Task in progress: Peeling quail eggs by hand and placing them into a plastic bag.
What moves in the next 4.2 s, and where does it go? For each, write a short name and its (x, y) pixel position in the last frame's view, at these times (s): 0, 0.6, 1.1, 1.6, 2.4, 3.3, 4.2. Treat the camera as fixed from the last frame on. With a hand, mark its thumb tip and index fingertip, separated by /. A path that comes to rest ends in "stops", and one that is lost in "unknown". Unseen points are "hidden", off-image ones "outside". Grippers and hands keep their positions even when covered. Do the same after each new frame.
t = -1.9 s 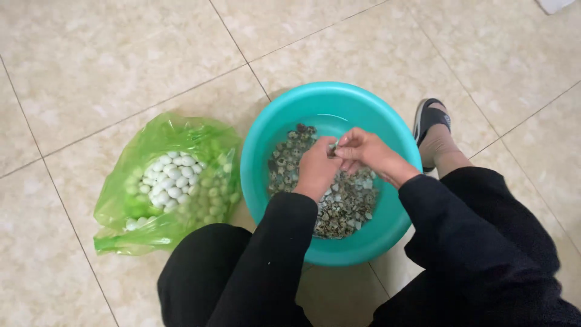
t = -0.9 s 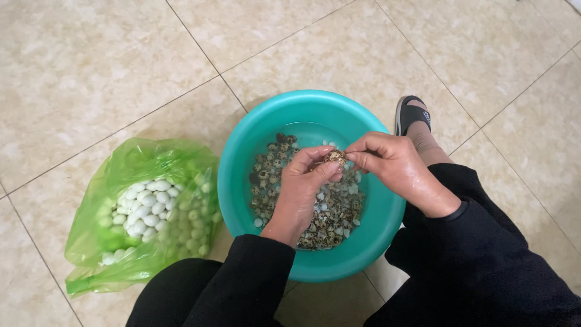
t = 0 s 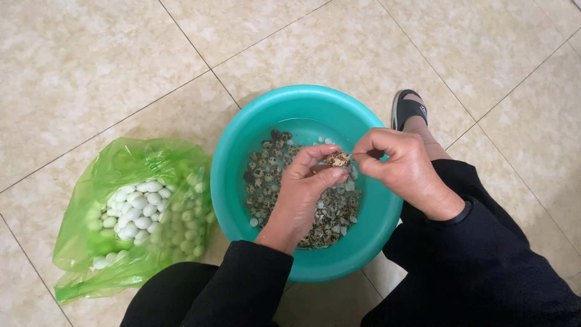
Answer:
left hand: (340, 169)/(338, 152) (332, 161)/(325, 140) (341, 166)/(327, 140) (341, 167)/(329, 139) (343, 169)/(342, 144) (342, 170)/(342, 146) (346, 171)/(346, 148)
right hand: (359, 158)/(361, 164) (356, 158)/(353, 157) (353, 157)/(349, 160) (357, 152)/(356, 159) (356, 163)/(355, 161) (367, 156)/(364, 159) (364, 157)/(362, 159)

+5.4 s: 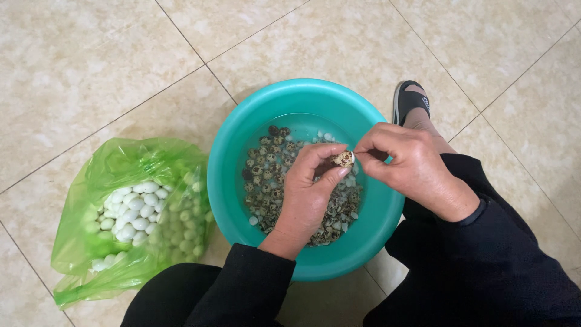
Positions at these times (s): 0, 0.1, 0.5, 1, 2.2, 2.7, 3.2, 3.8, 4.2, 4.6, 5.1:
quail egg: (344, 160) (344, 161) (342, 155) (326, 146) (328, 152) (335, 164) (348, 168) stops
left hand: (343, 168)/(345, 148) (346, 168)/(345, 149) (340, 166)/(338, 148) (318, 151)/(321, 135) (314, 148)/(329, 138) (319, 148)/(331, 162) (345, 168)/(348, 168) (352, 180)/(344, 152) (351, 177)/(344, 160) (350, 176)/(344, 162) (351, 179)/(349, 159)
right hand: (364, 153)/(362, 160) (364, 155)/(363, 160) (370, 152)/(371, 156) (360, 158)/(360, 157) (354, 152)/(351, 148) (351, 153)/(349, 158) (360, 148)/(360, 155) (369, 156)/(375, 159) (357, 159)/(358, 161) (360, 157)/(361, 164) (371, 151)/(369, 161)

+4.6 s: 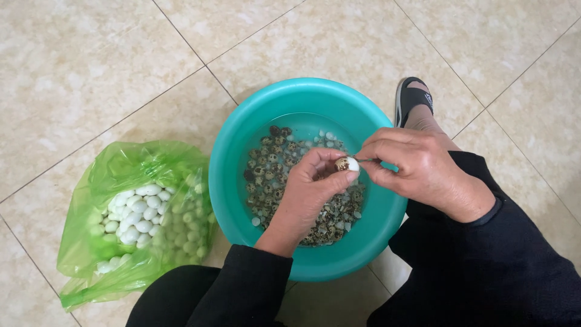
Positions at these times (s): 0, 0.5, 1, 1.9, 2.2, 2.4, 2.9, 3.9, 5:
quail egg: (348, 166) (351, 166) (356, 165) (348, 165) (341, 160) (334, 161) (329, 155) (332, 158) (339, 162)
left hand: (354, 175)/(347, 160) (355, 178)/(352, 157) (354, 178)/(354, 148) (348, 172)/(348, 147) (338, 163)/(338, 142) (327, 161)/(328, 144) (323, 156)/(329, 135) (328, 153)/(326, 152) (339, 161)/(339, 151)
right hand: (364, 155)/(365, 162) (375, 149)/(373, 160) (383, 149)/(381, 155) (383, 142)/(384, 145) (382, 146)/(382, 147) (383, 145)/(385, 144) (391, 144)/(392, 141) (351, 151)/(348, 156) (371, 144)/(371, 150)

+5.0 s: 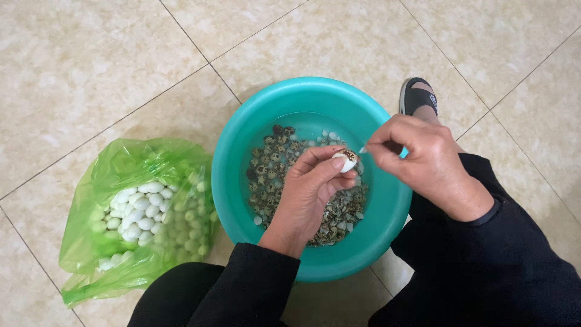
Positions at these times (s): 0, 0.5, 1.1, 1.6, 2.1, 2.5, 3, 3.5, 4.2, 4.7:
left hand: (344, 159)/(344, 149) (342, 156)/(341, 160) (356, 168)/(353, 157) (345, 169)/(347, 146) (346, 168)/(346, 150) (355, 169)/(350, 154) (355, 173)/(351, 157) stops
right hand: (376, 143)/(376, 149) (363, 154)/(360, 158) (373, 147)/(374, 158) (398, 136)/(401, 135) (372, 161)/(366, 155) (370, 150)/(369, 159) (369, 153)/(364, 155) (370, 154)/(367, 161) stops

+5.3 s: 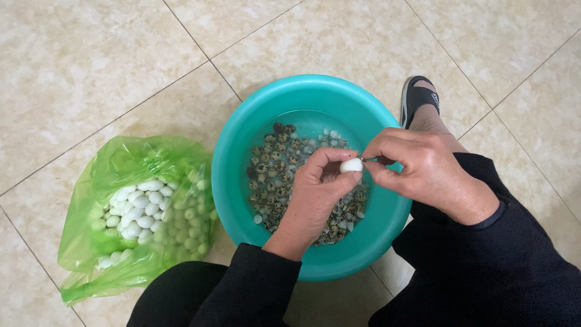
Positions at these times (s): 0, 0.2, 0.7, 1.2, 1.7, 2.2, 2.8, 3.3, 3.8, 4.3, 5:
quail egg: (351, 166) (352, 166) (353, 167) (351, 159) (323, 155) (346, 158) (320, 136) (94, 183) hidden hidden hidden
left hand: (360, 176)/(357, 158) (359, 175)/(356, 158) (358, 177)/(357, 157) (349, 166)/(349, 143) (308, 153)/(317, 128) (341, 171)/(301, 117) (322, 156)/(274, 103) (98, 198)/(13, 182) (136, 234)/(86, 217) (272, 154)/(274, 130) (293, 169)/(288, 163)
right hand: (372, 159)/(369, 161) (374, 158)/(369, 162) (372, 160)/(369, 162) (384, 149)/(383, 154) (376, 167)/(383, 164) (376, 136)/(367, 115) (381, 119)/(364, 103) (382, 105)/(369, 95) (384, 103)/(369, 93) (336, 168)/(343, 155) (306, 138)/(306, 131)

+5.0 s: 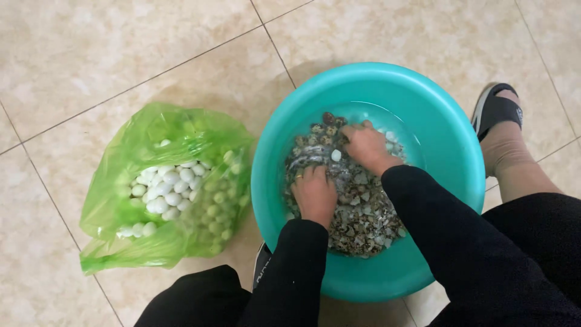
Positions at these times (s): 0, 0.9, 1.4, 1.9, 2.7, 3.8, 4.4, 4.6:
quail egg: hidden (389, 186) (399, 194) (410, 197) (405, 198) (407, 191) (419, 195) (416, 194)
left hand: (328, 178)/(323, 171) (393, 186)/(382, 171) (407, 201)/(398, 187) (410, 203)/(412, 176) (419, 212)/(411, 174) (412, 209)/(403, 185) (411, 198)/(412, 178) (423, 210)/(417, 177)
right hand: (345, 145)/(346, 137) (407, 190)/(405, 186) (416, 194)/(430, 205) (432, 190)/(434, 186) (426, 194)/(428, 198) (427, 197)/(423, 192) (435, 203)/(431, 202) (433, 209)/(430, 205)

